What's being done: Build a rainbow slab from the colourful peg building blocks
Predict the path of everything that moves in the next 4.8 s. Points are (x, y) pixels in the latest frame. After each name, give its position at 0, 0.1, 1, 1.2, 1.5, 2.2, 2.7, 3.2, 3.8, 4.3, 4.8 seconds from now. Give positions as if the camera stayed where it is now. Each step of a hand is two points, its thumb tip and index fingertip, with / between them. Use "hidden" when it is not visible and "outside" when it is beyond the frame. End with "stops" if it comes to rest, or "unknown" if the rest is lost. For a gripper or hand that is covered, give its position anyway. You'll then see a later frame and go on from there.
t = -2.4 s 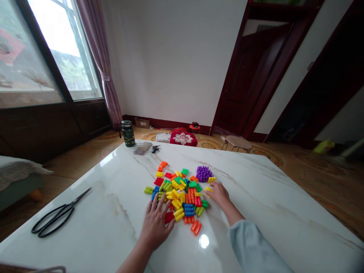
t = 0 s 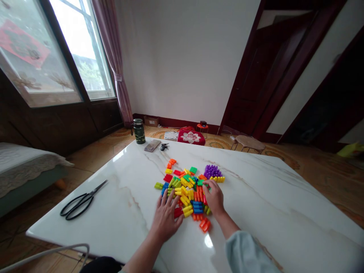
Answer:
yellow peg block: hidden hidden (187, 182) (187, 182) (186, 180) (195, 211) (202, 217) (231, 213) (227, 206) (227, 206) (221, 197)
left hand: (179, 215)/(180, 196) (179, 215)/(180, 196) (180, 215)/(180, 196) (180, 215)/(180, 196) (181, 215)/(180, 199) (174, 203)/(177, 198) (185, 192)/(185, 186) (177, 220)/(177, 200) stops
right hand: (205, 186)/(202, 185) (197, 188)/(195, 186) (186, 185)/(189, 180) (185, 187)/(187, 180) (188, 182)/(188, 179) (198, 209)/(200, 209) (203, 215)/(204, 216) (236, 213)/(235, 208) (203, 188)/(204, 180) (191, 180)/(194, 175) (218, 187)/(218, 182)

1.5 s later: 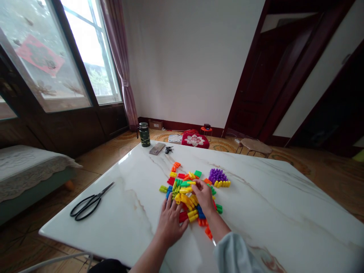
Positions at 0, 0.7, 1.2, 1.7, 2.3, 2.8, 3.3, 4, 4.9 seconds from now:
yellow peg block: (191, 184) (201, 215) (207, 222) (238, 219) (233, 211) (233, 211) (226, 202) (218, 192) (214, 184)
left hand: (186, 219)/(184, 203) (179, 207)/(182, 201) (190, 195)/(190, 189) (182, 224)/(181, 204) stops
right hand: (193, 186)/(193, 182) (203, 214)/(205, 213) (208, 219)/(209, 221) (243, 219)/(241, 214) (208, 192)/(209, 184) (196, 183)/(198, 179) (224, 191)/(223, 186) (219, 195)/(218, 190) (212, 191)/(208, 190)

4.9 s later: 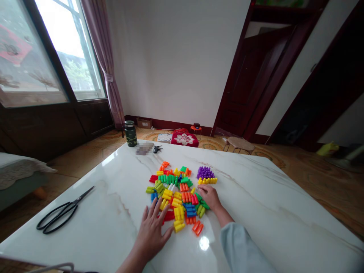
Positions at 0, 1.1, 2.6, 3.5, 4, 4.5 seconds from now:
yellow peg block: hidden (178, 213) (176, 214) (205, 193) (215, 196) (213, 192)
right hand: (200, 189)/(197, 188) (185, 215)/(180, 203) (177, 217)/(175, 204) (205, 195)/(206, 194) (221, 195)/(223, 196) (213, 195)/(213, 189)

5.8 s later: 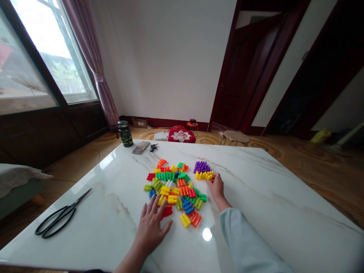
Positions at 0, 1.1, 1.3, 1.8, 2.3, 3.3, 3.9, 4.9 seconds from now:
yellow peg block: hidden hidden hidden hidden (174, 172) (199, 190) (199, 185) (199, 177)
left hand: (167, 219)/(167, 200) (171, 221)/(166, 198) (166, 217)/(164, 198) (160, 174)/(164, 167) (177, 170)/(177, 169) (196, 186)/(201, 184) (196, 188)/(199, 184) (202, 187)/(202, 183)
right hand: (209, 181)/(212, 175) (188, 206)/(188, 192) (194, 217)/(193, 201) (193, 217)/(192, 200) (193, 217)/(192, 201) (196, 215)/(197, 201) (201, 212)/(199, 207) (201, 212)/(198, 206)

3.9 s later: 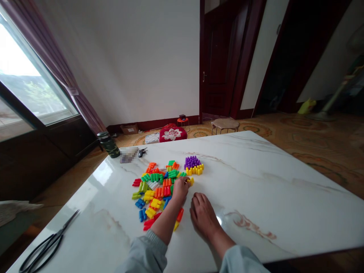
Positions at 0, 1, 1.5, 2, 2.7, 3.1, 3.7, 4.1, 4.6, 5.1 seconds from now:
yellow peg block: (191, 181) (190, 173) stops
yellow peg block: hidden hidden hidden (151, 194) (158, 191) (183, 202) (199, 194) (202, 187) (198, 174) (198, 172)
left hand: (188, 184)/(191, 180) (194, 182)/(194, 178) (171, 203)/(176, 198) (156, 206)/(157, 190) (157, 194)/(158, 186) (182, 206)/(183, 200) (178, 224)/(178, 203) (176, 220)/(176, 202) stops
right hand: (194, 208)/(191, 203) (194, 207)/(191, 202) (194, 208)/(190, 200) (193, 208)/(191, 201) (193, 208)/(191, 201) (190, 211)/(189, 197) (202, 198)/(200, 195) (206, 189)/(204, 184) (203, 176)/(203, 173) (198, 180)/(196, 177)

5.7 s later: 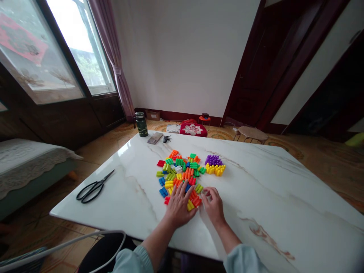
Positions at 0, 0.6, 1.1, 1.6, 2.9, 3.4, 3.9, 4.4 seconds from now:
yellow peg block: (191, 206) hidden hidden hidden (212, 172) stops
left hand: (195, 208)/(195, 187) (188, 207)/(191, 185) (188, 207)/(189, 184) (187, 205)/(188, 183) (192, 203)/(189, 183) (193, 203)/(189, 183) (191, 201)/(188, 185) (177, 194)/(175, 180)
right hand: (204, 194)/(203, 191) (191, 203)/(188, 196) (188, 203)/(187, 198) unknown

